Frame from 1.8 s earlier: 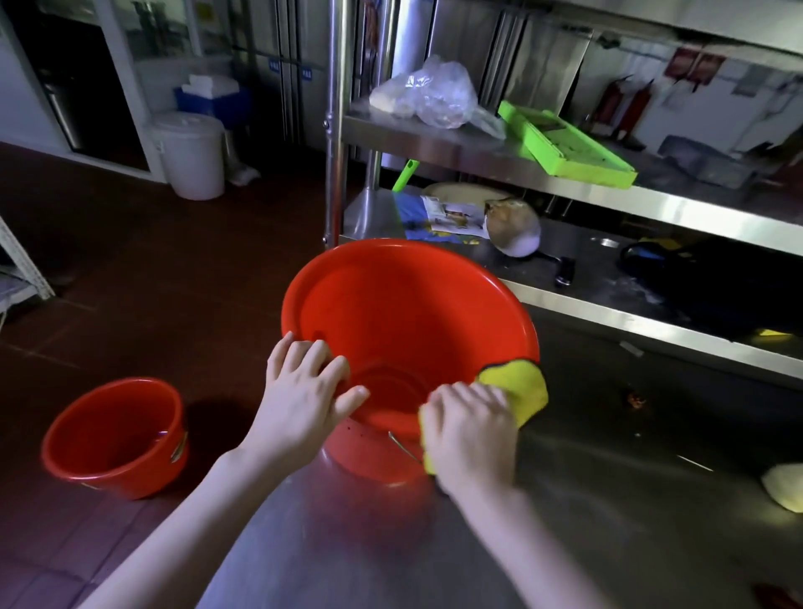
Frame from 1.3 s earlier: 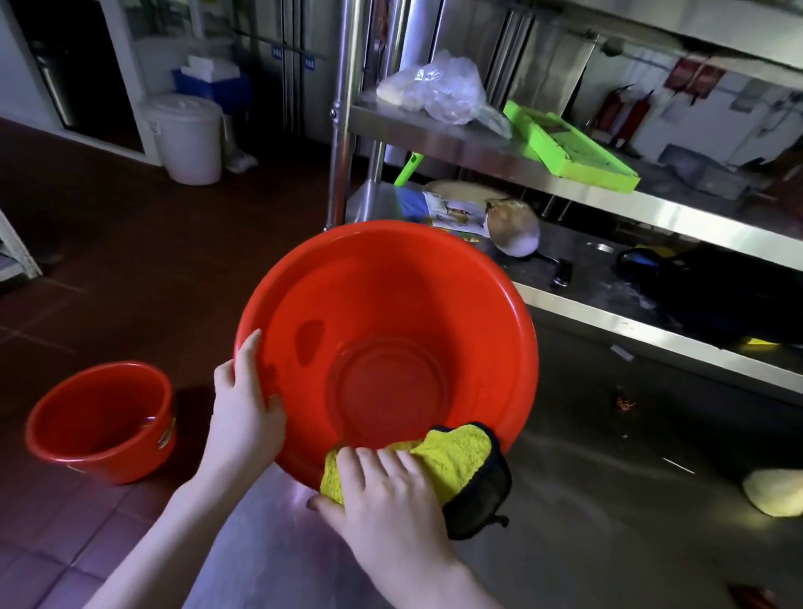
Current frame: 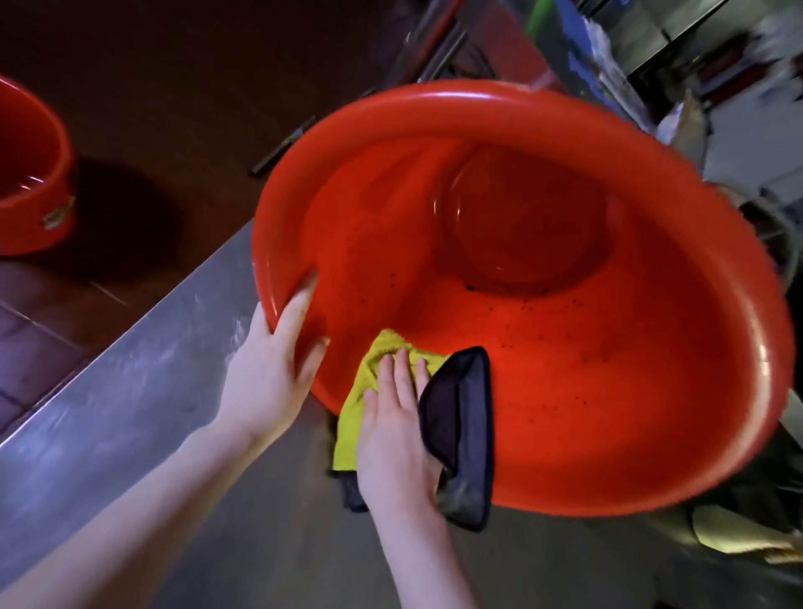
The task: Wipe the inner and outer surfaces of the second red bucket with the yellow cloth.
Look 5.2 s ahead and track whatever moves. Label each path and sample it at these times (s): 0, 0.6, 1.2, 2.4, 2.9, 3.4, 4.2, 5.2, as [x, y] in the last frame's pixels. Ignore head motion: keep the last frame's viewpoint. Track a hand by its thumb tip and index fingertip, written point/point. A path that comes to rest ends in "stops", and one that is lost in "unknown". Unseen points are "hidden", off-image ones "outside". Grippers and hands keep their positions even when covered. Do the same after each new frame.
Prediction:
large red plastic bucket: [521, 295] [508, 278] [499, 271] [503, 283] [528, 298] [530, 303] [520, 291] [527, 310]
yellow and gray cloth: [414, 424] [439, 328] [443, 304] [425, 310] [468, 319] [407, 374] [426, 328] [415, 382]
left hand: [322, 335]/[309, 269] [333, 337]/[317, 278] [336, 338]/[325, 285] [338, 332]/[342, 291] [329, 281]/[343, 236] [353, 345]/[348, 312] [353, 344]/[351, 316] [347, 373]/[359, 349]
right hand: [371, 384]/[389, 347] [431, 295]/[443, 264] [423, 269]/[445, 253] [412, 275]/[436, 252] [446, 287]/[468, 272] [369, 334]/[394, 307] [406, 288]/[431, 268] [378, 351]/[398, 324]

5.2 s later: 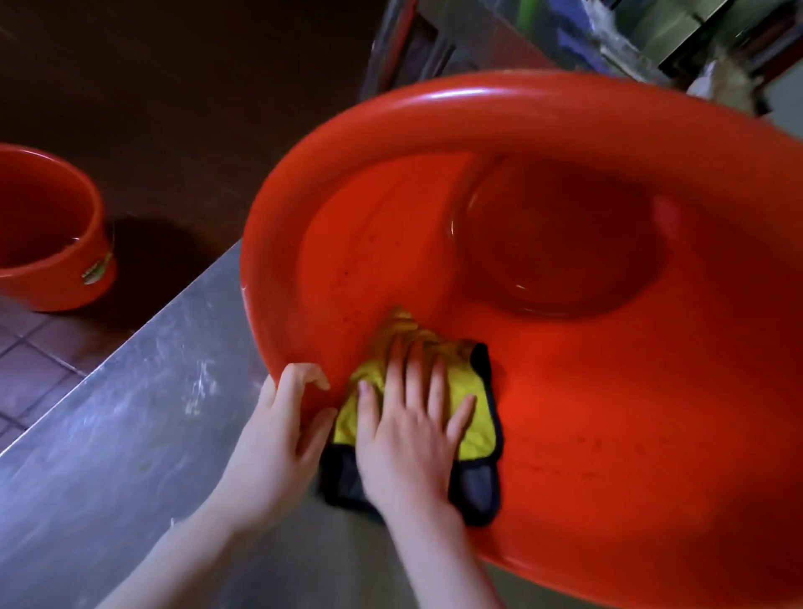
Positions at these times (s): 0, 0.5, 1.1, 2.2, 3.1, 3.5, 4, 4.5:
large red plastic bucket: [533, 326] [531, 322] [526, 315] [516, 313] [552, 340] [578, 375] [577, 364] [568, 355]
yellow and gray cloth: [412, 421] [434, 391] [450, 319] [468, 336] [473, 340] [512, 363] [464, 394] [437, 423]
left hand: [327, 415]/[330, 388] [331, 408]/[331, 386] [306, 356]/[320, 302] [340, 407]/[337, 393] [310, 310]/[339, 248] [348, 392]/[382, 341] [353, 426]/[370, 375] [353, 433]/[372, 387]
right hand: [363, 386]/[391, 352] [398, 352]/[432, 322] [427, 274]/[450, 259] [432, 305]/[461, 282] [448, 298]/[468, 281] [476, 324]/[498, 304] [434, 349]/[464, 323] [384, 381]/[411, 342]

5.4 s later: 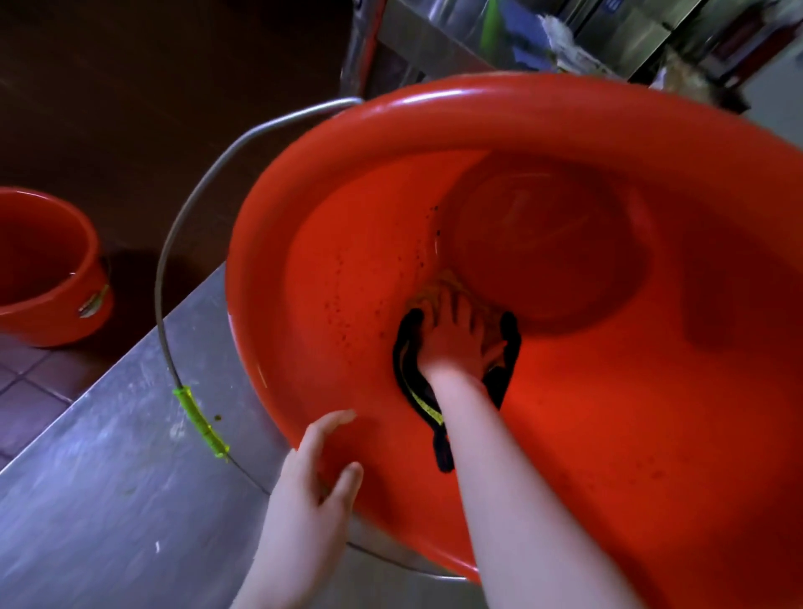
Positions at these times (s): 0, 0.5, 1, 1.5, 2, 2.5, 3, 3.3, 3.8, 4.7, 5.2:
large red plastic bucket: [527, 333] [534, 353] [497, 314] [506, 341] [503, 325] [509, 333] [514, 339] [524, 353] [514, 342] [563, 345] [513, 320]
yellow and gray cloth: [455, 352] [501, 361] [417, 412] [402, 431] [423, 371] [443, 338] [456, 345] [485, 376] [463, 358] [428, 388] [446, 359]
left hand: [357, 466]/[363, 418] [299, 368]/[321, 316] [294, 406]/[300, 351] [304, 418]/[317, 369] [318, 418]/[325, 368] [326, 429]/[338, 371] [287, 367]/[318, 304] [313, 411]/[341, 346] [331, 436]/[352, 375] [363, 497]/[351, 370] [367, 510]/[350, 392]
right hand: [428, 310]/[446, 286] [458, 329]/[473, 302] [362, 381]/[379, 340] [340, 411]/[365, 371] [385, 347]/[408, 316] [422, 298]/[441, 275] [424, 304]/[442, 277] [443, 341]/[461, 313] [436, 313]/[459, 291] [387, 348]/[410, 311] [417, 308]/[441, 287]

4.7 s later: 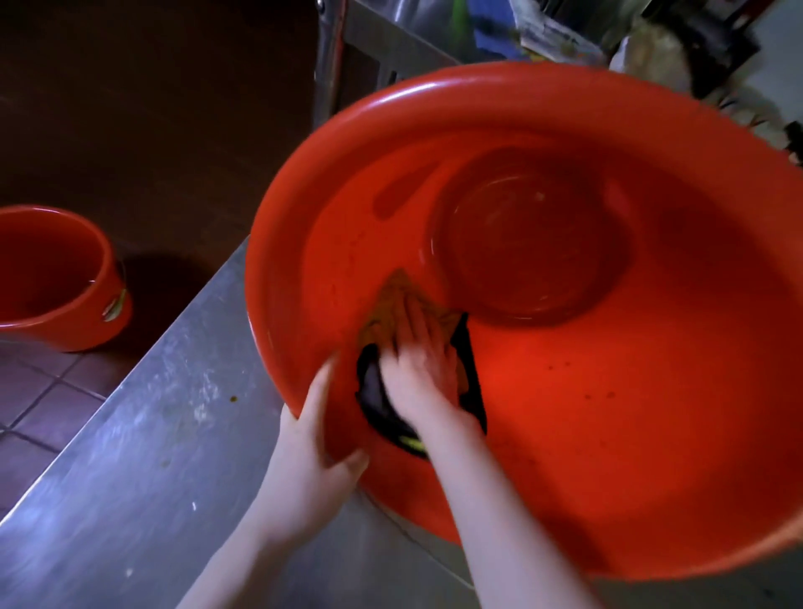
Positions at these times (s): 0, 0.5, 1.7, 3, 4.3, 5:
large red plastic bucket: [527, 314] [483, 295] [472, 298] [525, 347] [506, 269] [487, 248]
yellow and gray cloth: [418, 362] [437, 335] [437, 341] [436, 399] [308, 294] [514, 154]
left hand: [361, 456]/[341, 349] [366, 467]/[343, 368] [311, 397]/[309, 338] [349, 411]/[348, 346] [247, 340]/[276, 220] [252, 57]/outside
right hand: [377, 328]/[397, 294] [406, 290]/[429, 268] [396, 302]/[416, 276] [380, 376]/[394, 332] [301, 261]/[329, 186] [534, 177]/[562, 76]

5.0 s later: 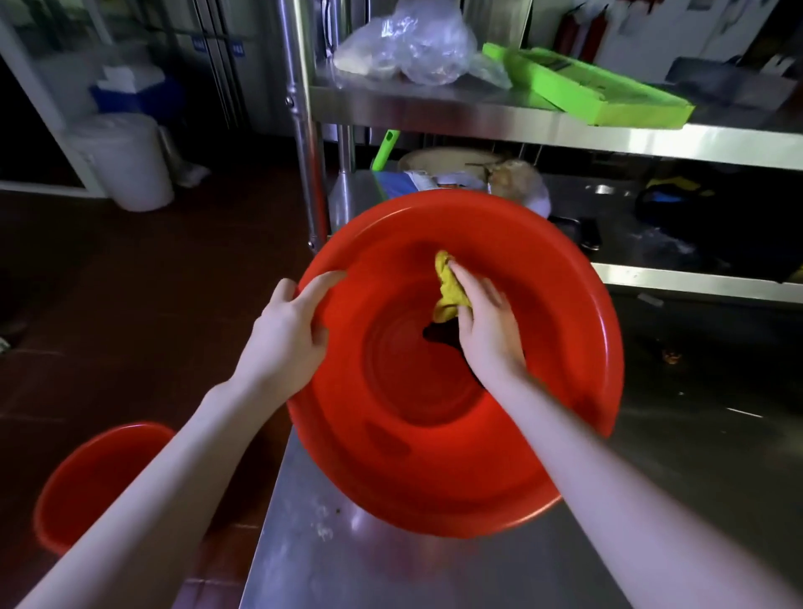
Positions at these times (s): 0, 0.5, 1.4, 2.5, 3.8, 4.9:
large red plastic bucket: [454, 362] [439, 336] [464, 337] [453, 332] [479, 328] [433, 329]
yellow and gray cloth: [449, 301] [408, 372] [446, 325] [451, 378] [426, 312] [391, 372]
left hand: [318, 323]/[345, 266] [311, 297]/[336, 248] [333, 300]/[358, 250] [321, 313]/[342, 257] [338, 316]/[363, 264] [291, 357]/[301, 293]
right hand: [465, 307]/[455, 261] [395, 392]/[374, 378] [429, 324]/[417, 300] [436, 371]/[427, 370] [415, 310]/[410, 288] [373, 400]/[353, 394]

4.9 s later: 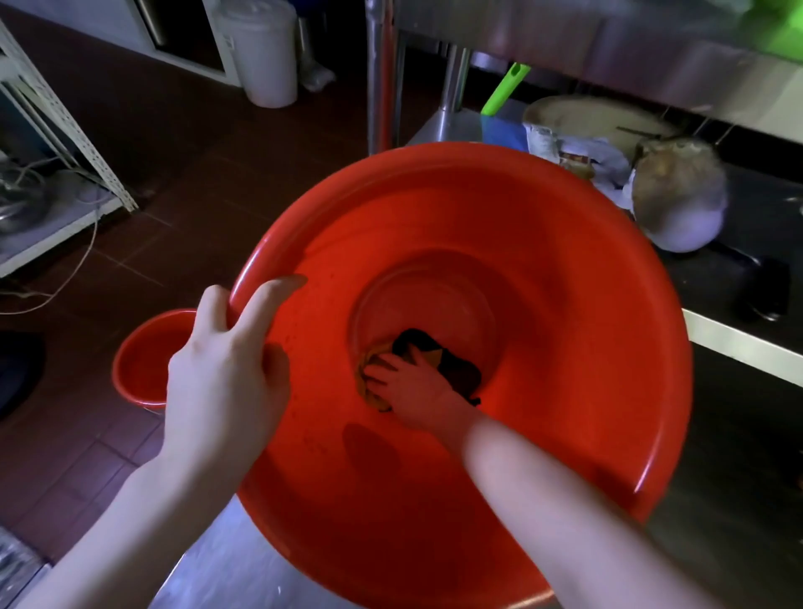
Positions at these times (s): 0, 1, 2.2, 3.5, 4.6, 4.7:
large red plastic bucket: [458, 374] [443, 390] [420, 520] outside [447, 563] [442, 576]
yellow and gray cloth: [417, 370] [393, 408] outside [435, 492] [522, 546] [617, 556]
left hand: [263, 351]/[294, 276] [257, 379]/[278, 305] outside/[514, 535] [297, 411]/[333, 366] [349, 373]/[369, 321] [296, 414]/[321, 350]
right hand: [384, 396]/[368, 379] [402, 400]/[380, 386] outside [348, 506]/[380, 428] [458, 537]/[497, 461] [603, 489]/[614, 473]

